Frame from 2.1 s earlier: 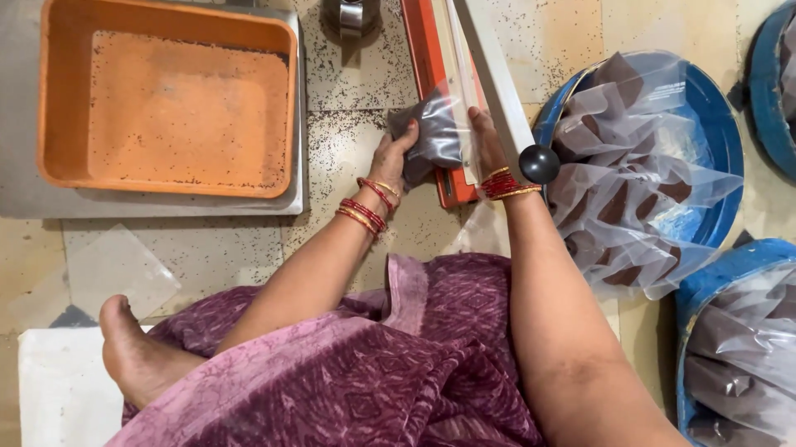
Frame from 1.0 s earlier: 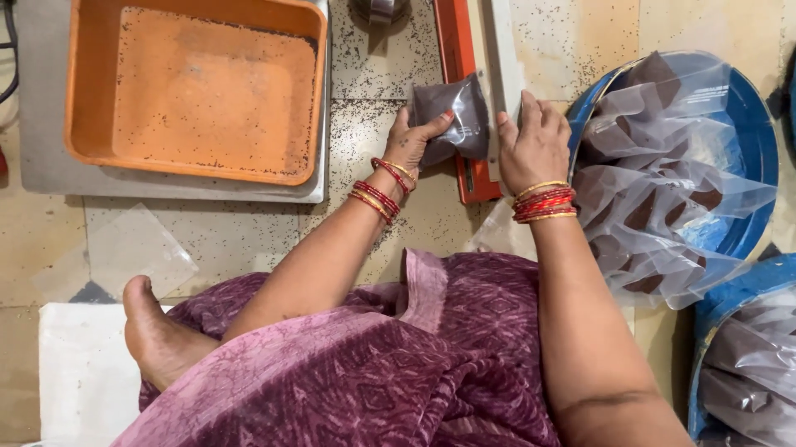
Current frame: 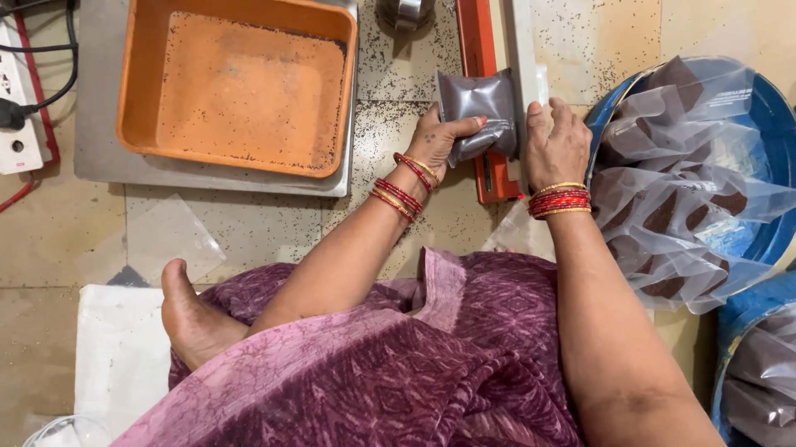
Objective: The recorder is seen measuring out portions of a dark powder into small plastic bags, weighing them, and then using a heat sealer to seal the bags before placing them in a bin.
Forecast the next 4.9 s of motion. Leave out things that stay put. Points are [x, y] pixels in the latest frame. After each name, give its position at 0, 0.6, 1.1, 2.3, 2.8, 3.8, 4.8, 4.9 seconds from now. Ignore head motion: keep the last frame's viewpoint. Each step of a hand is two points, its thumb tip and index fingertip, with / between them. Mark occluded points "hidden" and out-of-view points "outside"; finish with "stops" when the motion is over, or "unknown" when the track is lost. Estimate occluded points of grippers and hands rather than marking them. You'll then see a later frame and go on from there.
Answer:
small plastic bag of dark powder: [478, 114] [470, 125] [457, 121] hidden hidden hidden hidden hidden
small plastic bag of dark powder: [682, 89] [682, 89] [682, 89] [682, 89] [682, 89] [678, 63] stops
orange heat sealer with grey lever: [507, 84] [504, 58] stops
left hand: [482, 121]/[470, 100] [470, 134]/[461, 110] [451, 130]/[440, 105] [360, 121]/[362, 111] [368, 121]/[372, 113] [368, 127]/[374, 121] [356, 118]/[362, 113] [336, 101]/[342, 96]
right hand: [534, 106]/[553, 101] [572, 94]/[581, 76] [553, 109]/[534, 107] unknown

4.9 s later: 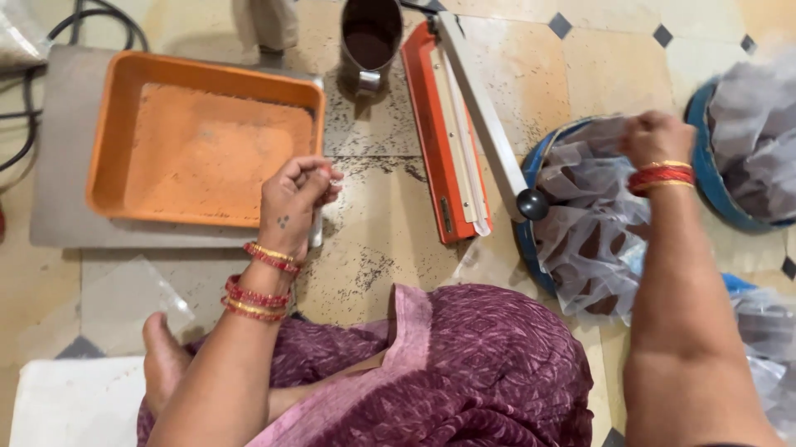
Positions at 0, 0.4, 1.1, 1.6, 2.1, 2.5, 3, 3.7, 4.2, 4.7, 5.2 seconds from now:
small plastic bag of dark powder: [602, 139] [549, 132] [275, 159] [282, 156] [285, 156] [304, 163] [302, 161] [312, 158] [304, 157] [300, 163] [290, 155]
left hand: [324, 168]/[329, 164] [243, 131]/[256, 133] [209, 123]/[233, 113] [205, 126]/[236, 117] [221, 124]/[270, 116] [237, 117]/[286, 111] [219, 115]/[269, 109] [207, 118]/[254, 118] [253, 129]/[255, 131] [325, 184]/[304, 177] [287, 176]/[296, 167]
right hand: [633, 117]/[628, 125] [633, 62]/[627, 77] [332, 177]/[329, 153] [346, 177]/[346, 157] [324, 147]/[304, 140] [308, 161]/[308, 150] [371, 121]/[369, 128] outside/[393, 10] [395, 207]/[389, 212] [389, 199]/[380, 200] [384, 197]/[377, 199]

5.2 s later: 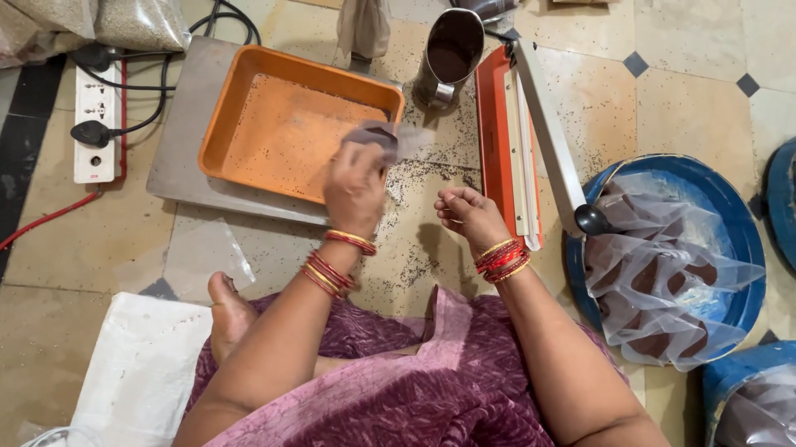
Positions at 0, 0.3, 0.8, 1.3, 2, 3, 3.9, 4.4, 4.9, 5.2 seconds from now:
small plastic bag of dark powder: [377, 143] [356, 125] [458, 225] [456, 217] [441, 239] [492, 184] [492, 176] stops
left hand: [370, 161]/[380, 154] [351, 144]/[355, 135] [440, 198]/[448, 188] [431, 191]/[427, 200] [422, 203]/[424, 211] [488, 184]/[475, 169] [493, 176]/[465, 157] [492, 167]/[484, 163] [492, 184]/[480, 173] [493, 183]/[482, 166]
right hand: [449, 195]/[442, 197] [453, 191]/[443, 191] [492, 223]/[469, 201] [488, 213]/[488, 224] [451, 243]/[458, 232] [529, 192]/[533, 209] [545, 177]/[554, 175] [558, 174]/[556, 179] [606, 160]/[596, 164] [618, 165]/[620, 154]

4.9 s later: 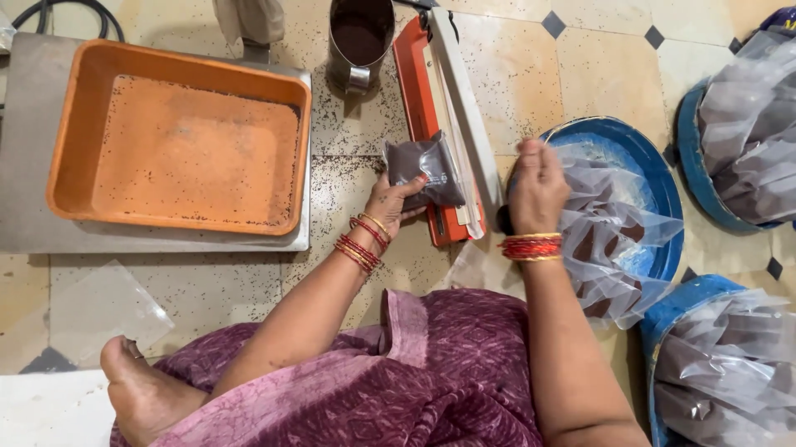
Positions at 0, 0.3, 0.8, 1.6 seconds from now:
small plastic bag of dark powder: [425, 171] [427, 168] [427, 160] [400, 288]
left hand: [423, 178]/[411, 167] [424, 178]/[412, 160] [426, 169]/[415, 154] [359, 219]/[342, 207]
right hand: [531, 144]/[523, 146] [539, 155]/[541, 142] [408, 243]/[408, 236] [410, 271]/[407, 255]

